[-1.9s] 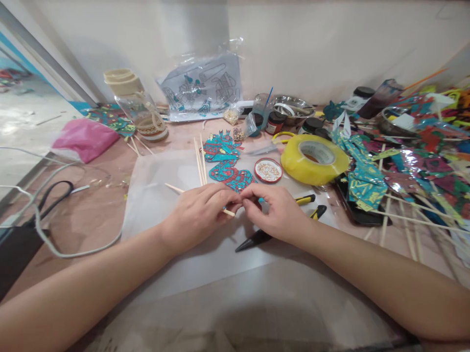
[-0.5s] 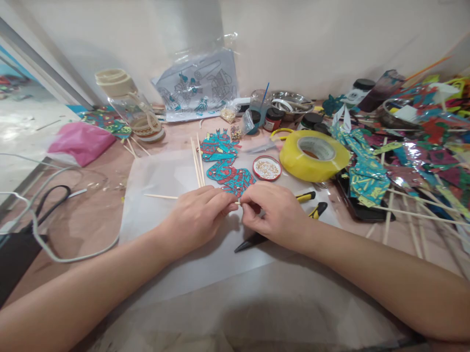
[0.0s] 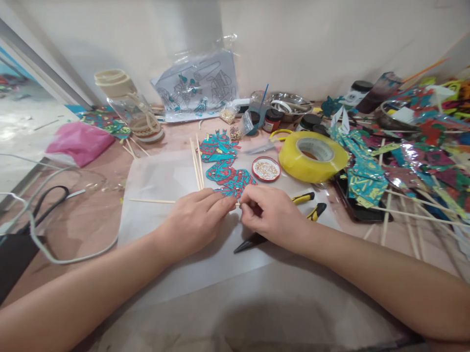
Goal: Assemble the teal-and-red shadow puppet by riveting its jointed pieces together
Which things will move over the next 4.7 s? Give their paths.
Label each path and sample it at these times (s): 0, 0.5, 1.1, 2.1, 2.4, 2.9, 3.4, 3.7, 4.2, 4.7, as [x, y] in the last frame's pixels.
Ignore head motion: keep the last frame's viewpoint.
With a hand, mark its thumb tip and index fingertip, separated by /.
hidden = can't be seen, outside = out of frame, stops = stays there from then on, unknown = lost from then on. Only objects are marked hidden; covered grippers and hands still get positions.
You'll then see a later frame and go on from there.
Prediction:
black needle-nose pliers with yellow grips: [266, 237] [266, 244] [269, 242] stops
right hand: [245, 207]/[245, 212] [243, 207]/[245, 211] [241, 207]/[242, 210] [245, 205]/[240, 211] [242, 206]/[243, 211] [240, 194]/[239, 200] [242, 200]/[240, 202] [244, 205]/[242, 208] [240, 208]/[240, 208] [240, 198]/[238, 200]

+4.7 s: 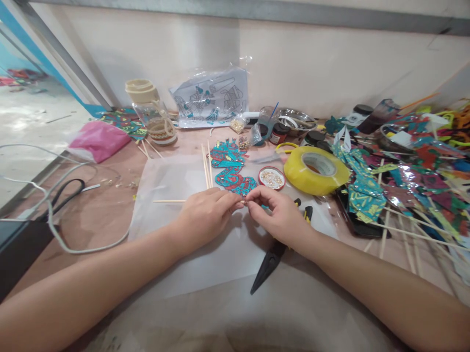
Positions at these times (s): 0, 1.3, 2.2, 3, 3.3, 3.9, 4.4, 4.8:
bamboo skewers: [181, 201] [178, 204] [180, 202] [181, 199] [183, 197] [184, 198] [188, 199] [192, 196]
left hand: [240, 204]/[240, 202] [237, 202]/[239, 202] [240, 205]/[240, 202] [241, 207]/[240, 203] [239, 207]/[241, 207] [240, 211]/[242, 208] [241, 211]/[244, 215] [239, 209]/[242, 213]
right hand: [249, 204]/[246, 205] [249, 203]/[248, 203] [247, 204]/[246, 207] [248, 205]/[245, 209] [251, 204]/[246, 210] [250, 211]/[248, 214] [255, 213]/[253, 218] [255, 213]/[253, 219]

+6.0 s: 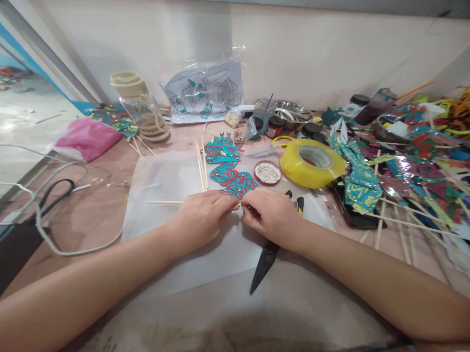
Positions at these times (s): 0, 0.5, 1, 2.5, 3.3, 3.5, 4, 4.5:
right hand: [247, 208]/[247, 215] [243, 204]/[244, 209] [242, 197]/[242, 203] [246, 206]/[244, 210] [247, 195]/[244, 200] [247, 201]/[244, 203] [246, 201]/[243, 203] [248, 207]/[247, 210]

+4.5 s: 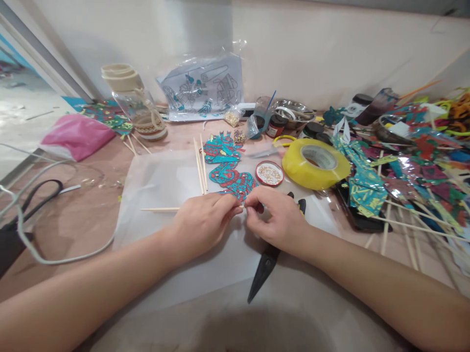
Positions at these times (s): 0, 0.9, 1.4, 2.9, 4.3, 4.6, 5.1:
bamboo skewers: [175, 209] [173, 201] [171, 206] [190, 202] [181, 190] stops
left hand: [237, 209]/[230, 212] [236, 204]/[235, 205] [235, 206]/[240, 200] [239, 226]/[236, 228] [234, 205]/[234, 201] [238, 205]/[239, 201] [236, 204]/[238, 200]
right hand: [251, 210]/[249, 214] [246, 203]/[245, 202] [249, 200]/[246, 202] [253, 190]/[248, 191] [241, 204]/[237, 207] [245, 203]/[242, 205] [243, 199]/[243, 205]

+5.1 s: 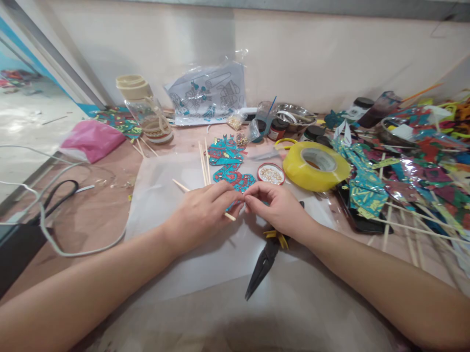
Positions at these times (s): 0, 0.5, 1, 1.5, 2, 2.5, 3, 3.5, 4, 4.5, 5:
bamboo skewers: [185, 189] [185, 190] [188, 190] [189, 190] [180, 196] [186, 194] [183, 198] [183, 197] [181, 203] [177, 202] [179, 206]
right hand: [244, 199]/[244, 204] [247, 201]/[243, 210] [247, 209]/[244, 214] [248, 208]/[244, 214] [254, 203]/[247, 209] [251, 206]/[245, 211] [249, 207]/[244, 210] [248, 204]/[246, 213] [249, 208]/[248, 216] [251, 198]/[247, 207] [250, 207]/[244, 213]

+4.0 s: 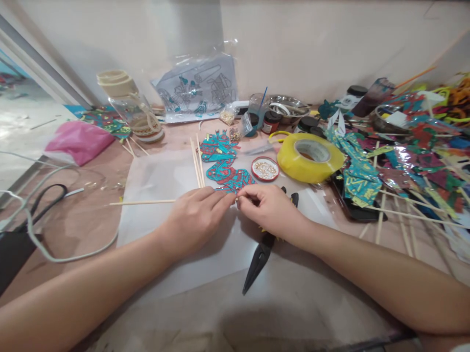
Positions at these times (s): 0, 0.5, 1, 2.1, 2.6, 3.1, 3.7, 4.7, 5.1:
left hand: [225, 204]/[235, 197] [229, 197]/[228, 199] [229, 201]/[229, 203] [231, 199]/[228, 198] [233, 200]/[230, 203] [229, 204]/[231, 205] [232, 199]/[230, 197] [228, 205]/[233, 199] [231, 197]/[229, 197]
right hand: [243, 202]/[242, 211] [244, 192]/[240, 202] [244, 201]/[238, 208] [242, 196]/[240, 198] [243, 204]/[243, 206] [243, 207]/[243, 206] [243, 198]/[240, 198] [239, 204]/[239, 203] [242, 195]/[241, 197]

